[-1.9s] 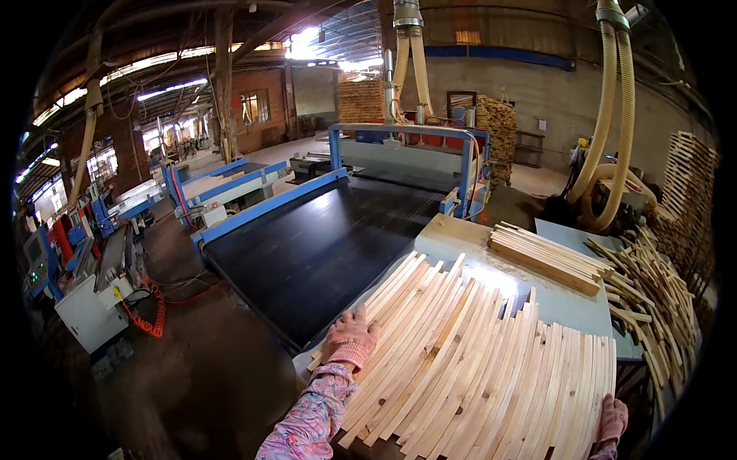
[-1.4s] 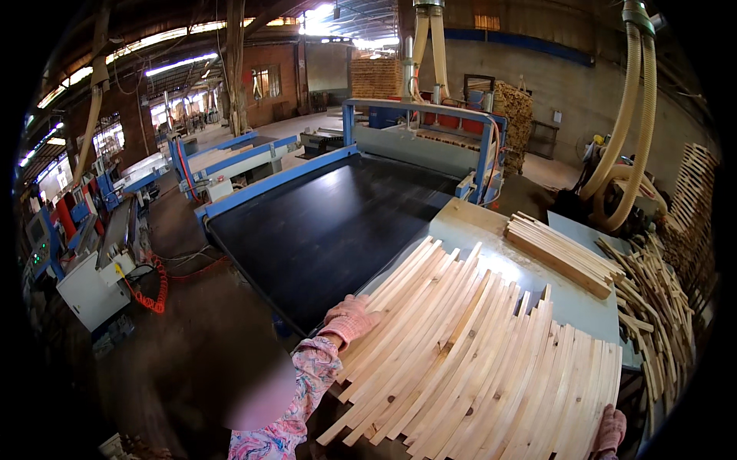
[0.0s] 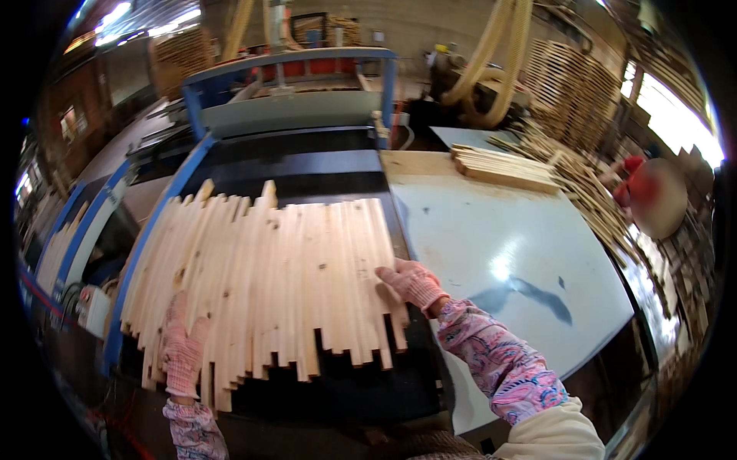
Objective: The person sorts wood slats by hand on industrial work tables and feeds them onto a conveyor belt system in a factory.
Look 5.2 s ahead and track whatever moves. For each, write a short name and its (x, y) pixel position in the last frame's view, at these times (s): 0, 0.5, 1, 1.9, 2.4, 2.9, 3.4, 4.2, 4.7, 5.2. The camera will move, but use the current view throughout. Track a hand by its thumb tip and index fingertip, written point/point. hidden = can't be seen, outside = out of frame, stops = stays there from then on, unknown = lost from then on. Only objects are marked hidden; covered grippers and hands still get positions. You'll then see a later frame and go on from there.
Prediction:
wide batch of wood slats: (271, 282) (338, 248) hidden hidden hidden hidden hidden (290, 279) stops
batch of pale wood slats: hidden hidden hidden hidden hidden hidden hidden (630, 364) (572, 298) (581, 288)
pair of wood slats: hidden hidden hidden hidden hidden hidden hidden (641, 363) (564, 303) (541, 303)
left hand: (203, 324)/(184, 295) (477, 322)/(495, 296) (603, 400)/(604, 381) unknown
right hand: (383, 280)/(394, 268) (436, 371)/(427, 353) outside unknown

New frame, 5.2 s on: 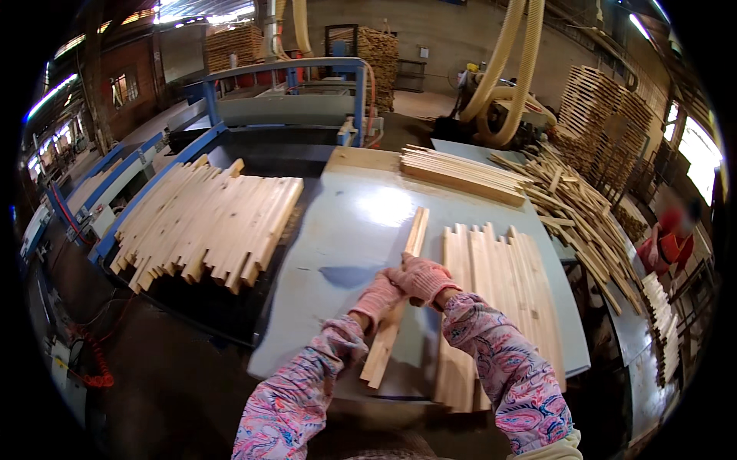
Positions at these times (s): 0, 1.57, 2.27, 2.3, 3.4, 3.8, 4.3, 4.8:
wide batch of wood slats: (207, 222) (236, 229) (263, 148) stops
batch of pale wood slats: (497, 293) (497, 293) (497, 293) (497, 293) (497, 293) (497, 293) (491, 319) (391, 304)
pair of wood slats: (397, 293) (357, 252) (331, 159) stops
left hand: (413, 293)/(405, 280) (134, 227)/(123, 216) (103, 225)/(96, 210) (104, 225)/(96, 209) (195, 330)/(210, 308) (353, 362)/(366, 339) (447, 342)/(433, 317) (344, 316)/(338, 280)
right hand: (392, 273)/(410, 259) (325, 239)/(334, 232) (336, 260)/(332, 276) (336, 258)/(334, 272) (372, 269)/(394, 256) (564, 328)/(580, 325) (539, 320)/(546, 325) (453, 299)/(472, 295)

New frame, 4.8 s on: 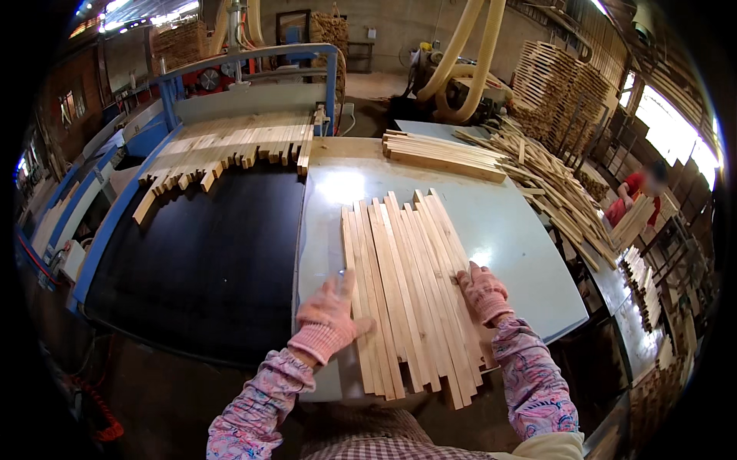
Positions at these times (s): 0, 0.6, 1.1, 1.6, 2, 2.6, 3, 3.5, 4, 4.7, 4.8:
batch of pale wood slats: (409, 293) (413, 294) (424, 294) (408, 297) (408, 298) (420, 280) (427, 295) stops
narrow group of wood slats: hidden (356, 295) (330, 299) (366, 300) (364, 302) (347, 302) (333, 300) (328, 302) (340, 263) (335, 298) (335, 298)
single brownish wood slat: hidden hidden hidden hidden hidden hidden hidden (415, 263) (510, 273) (508, 281) (509, 283)
left hand: (371, 317)/(353, 281) (391, 299)/(361, 256) (343, 290)/(314, 253) (380, 285)/(358, 256) (382, 301)/(369, 273) (375, 299)/(356, 262) (362, 304)/(341, 263) (350, 300)/(339, 267) (362, 278)/(357, 260) (386, 398)/(390, 390) (388, 443)/(396, 436)
right hand: (461, 277)/(474, 270) (459, 286)/(472, 274) (459, 284)/(471, 273) (455, 284)/(468, 276) (457, 288)/(475, 284) (369, 263)/(384, 256) (366, 275)/(369, 258) (417, 249)/(408, 223) (503, 260)/(498, 250) (509, 259)/(496, 264) (506, 260)/(495, 266)

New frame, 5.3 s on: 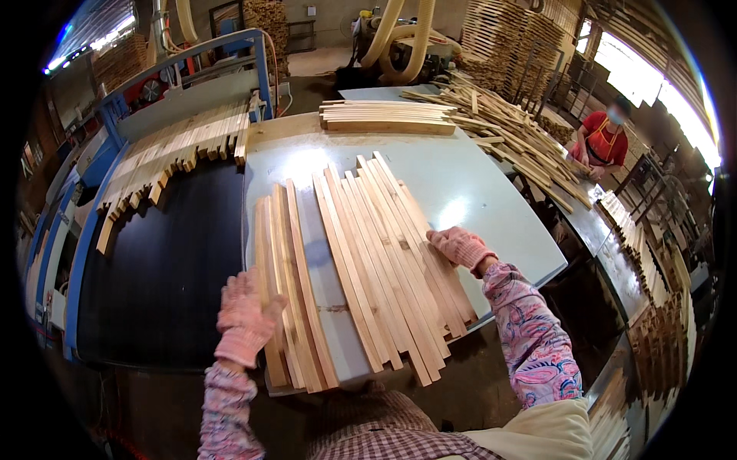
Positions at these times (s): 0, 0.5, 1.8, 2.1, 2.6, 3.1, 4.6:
batch of pale wood slats: (383, 264) (380, 269) (383, 206) (383, 206) hidden hidden hidden
narrow group of wood slats: (288, 287) (333, 285) hidden hidden hidden hidden hidden
left hand: (278, 302)/(257, 271) (310, 256)/(305, 250) unknown
right hand: (432, 246)/(433, 240) (437, 238)/(438, 241) (520, 399)/(510, 401) (531, 365)/(519, 367) (594, 327)/(588, 331) (613, 305)/(609, 307) (641, 256)/(642, 260)

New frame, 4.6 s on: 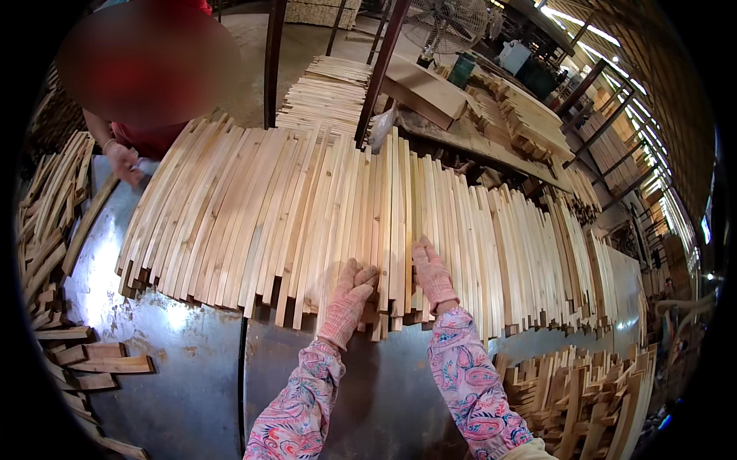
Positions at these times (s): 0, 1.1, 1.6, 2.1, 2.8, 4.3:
small bundle of wood slats: (395, 230) (396, 293) (215, 383) (194, 383) (187, 379) outside
left hand: (370, 288)/(355, 263) (216, 426)/(197, 403) (260, 431)/(240, 400) (241, 443)/(243, 431) (237, 431)/(238, 419) (272, 423)/(283, 416)
right hand: (410, 248)/(421, 238) (437, 339)/(376, 322) outside/(279, 453) (301, 459)/(291, 438) (289, 446)/(272, 422) unknown

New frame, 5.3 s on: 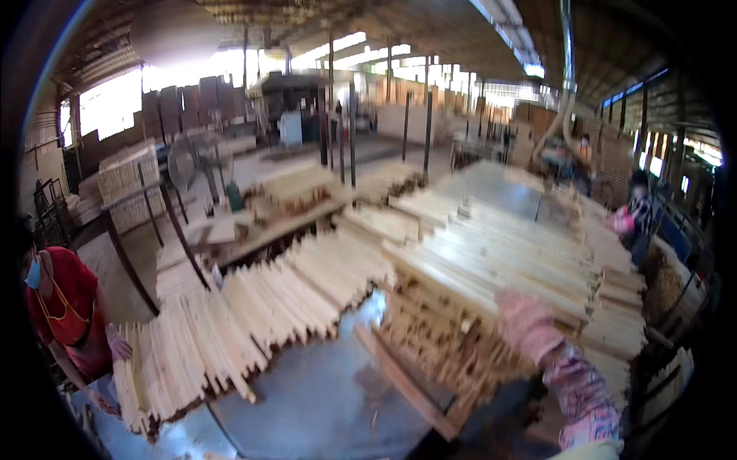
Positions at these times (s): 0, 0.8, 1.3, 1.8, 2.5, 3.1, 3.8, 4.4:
single pale wood slat: hidden (254, 454) (278, 372) (262, 318) (251, 320) (335, 405) (328, 405) hidden
batch of knotty wood slats: (236, 322) (236, 322) (236, 322) (236, 335) (231, 338) (292, 425) (309, 426) (282, 422)
left hand: outside/(276, 456) (234, 436)/(241, 440) (263, 407)/(256, 406) (241, 388)/(223, 385) (235, 385)/(226, 384) outside (288, 448)/(263, 446) outside
right hand: (502, 310)/(503, 280) outside/(309, 449) (322, 420)/(319, 418) (284, 354)/(285, 349) (277, 356)/(284, 351) (387, 448)/(387, 438) (335, 406)/(346, 395) (313, 411)/(313, 405)

